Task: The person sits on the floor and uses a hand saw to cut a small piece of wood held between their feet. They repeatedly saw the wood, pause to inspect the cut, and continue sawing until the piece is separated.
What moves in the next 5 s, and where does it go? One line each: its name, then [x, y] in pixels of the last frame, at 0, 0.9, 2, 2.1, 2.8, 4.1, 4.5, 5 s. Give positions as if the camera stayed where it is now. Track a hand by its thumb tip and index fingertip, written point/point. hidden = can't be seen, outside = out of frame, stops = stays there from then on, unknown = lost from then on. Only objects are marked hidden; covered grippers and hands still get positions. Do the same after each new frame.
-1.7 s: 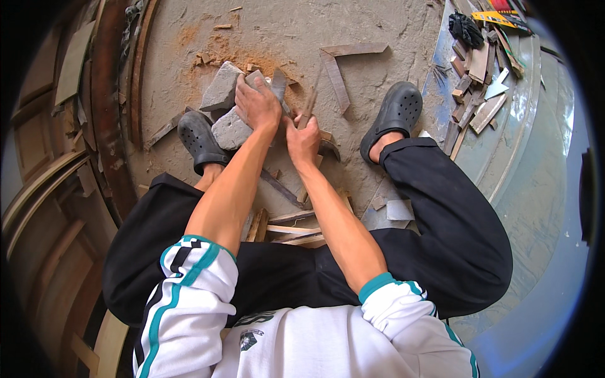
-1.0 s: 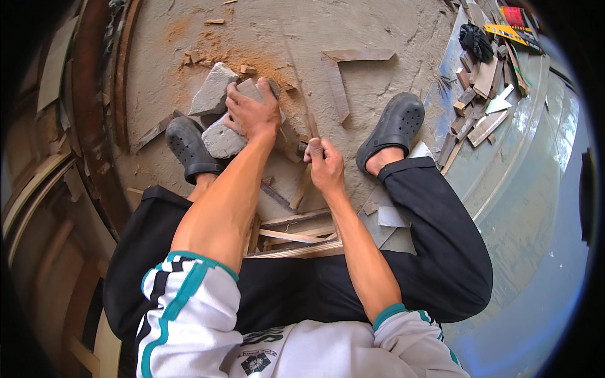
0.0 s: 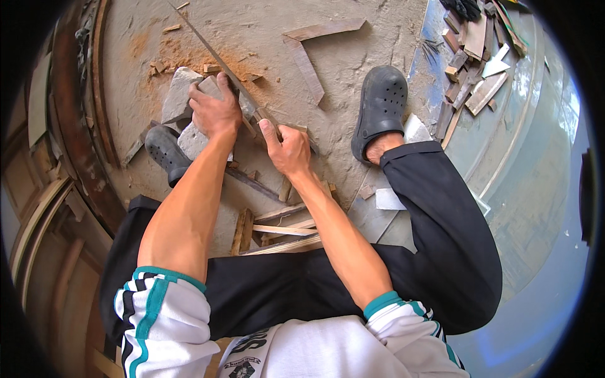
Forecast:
hand saw: [236, 82] [233, 80] [233, 81] [242, 92] [234, 75] [266, 120] [233, 72] [237, 76]
right hand: [261, 123]/[282, 146] [261, 125]/[279, 146] [260, 128]/[275, 148] [266, 136]/[279, 154] [258, 114]/[269, 132] [292, 150]/[297, 167] [262, 113]/[277, 137] [263, 118]/[280, 144]

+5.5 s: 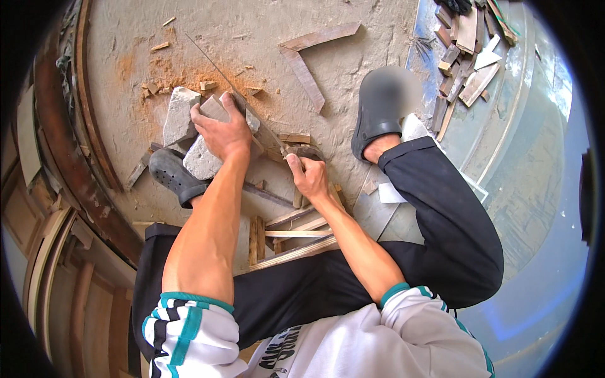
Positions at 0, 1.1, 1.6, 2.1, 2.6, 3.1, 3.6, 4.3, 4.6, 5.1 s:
hand saw: [255, 114] [253, 106] [247, 102] [246, 94] [257, 111] [243, 99] [251, 112] [243, 105] [262, 123] [219, 81]
right hand: [288, 155]/[294, 171] [287, 153]/[298, 170] [278, 141]/[286, 154] [275, 134]/[285, 149] [288, 153]/[294, 165] [272, 136]/[285, 149] [286, 152]/[294, 165] [280, 145]/[296, 163] [291, 154]/[298, 169] [264, 127]/[278, 146]

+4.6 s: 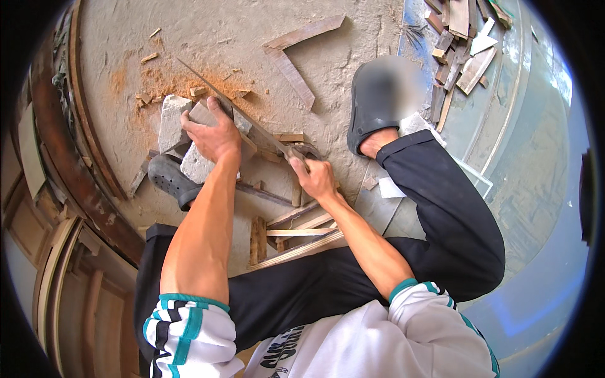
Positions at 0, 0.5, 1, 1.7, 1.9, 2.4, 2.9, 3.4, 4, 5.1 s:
hand saw: [253, 124] [209, 86] [249, 119] [245, 114] [239, 107] [228, 98] [235, 107] [236, 109] [251, 121] [241, 110]
right hand: [284, 153]/[293, 168] [256, 128]/[273, 145] [291, 157]/[296, 165] [281, 152]/[290, 166] [269, 139]/[281, 150] [264, 131]/[279, 147] [276, 147]/[288, 158] [274, 146]/[286, 159] [284, 151]/[292, 165] [282, 145]/[304, 165]

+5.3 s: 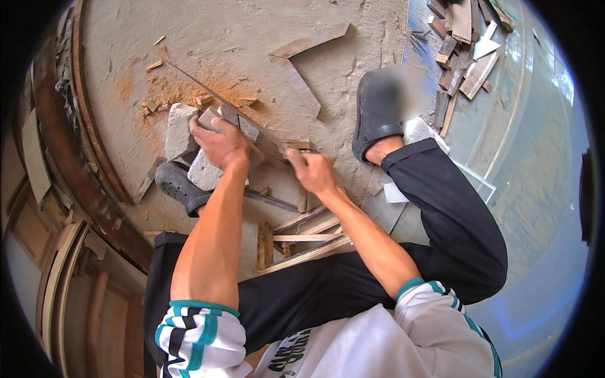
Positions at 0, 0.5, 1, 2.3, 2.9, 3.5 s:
hand saw: [246, 119] [219, 100] [258, 125] [233, 102] [236, 103] [259, 127]
right hand: [287, 152]/[303, 173] [260, 132]/[278, 151] [298, 161]/[305, 174] [262, 130]/[279, 152] [265, 131]/[280, 150] [290, 153]/[302, 171]

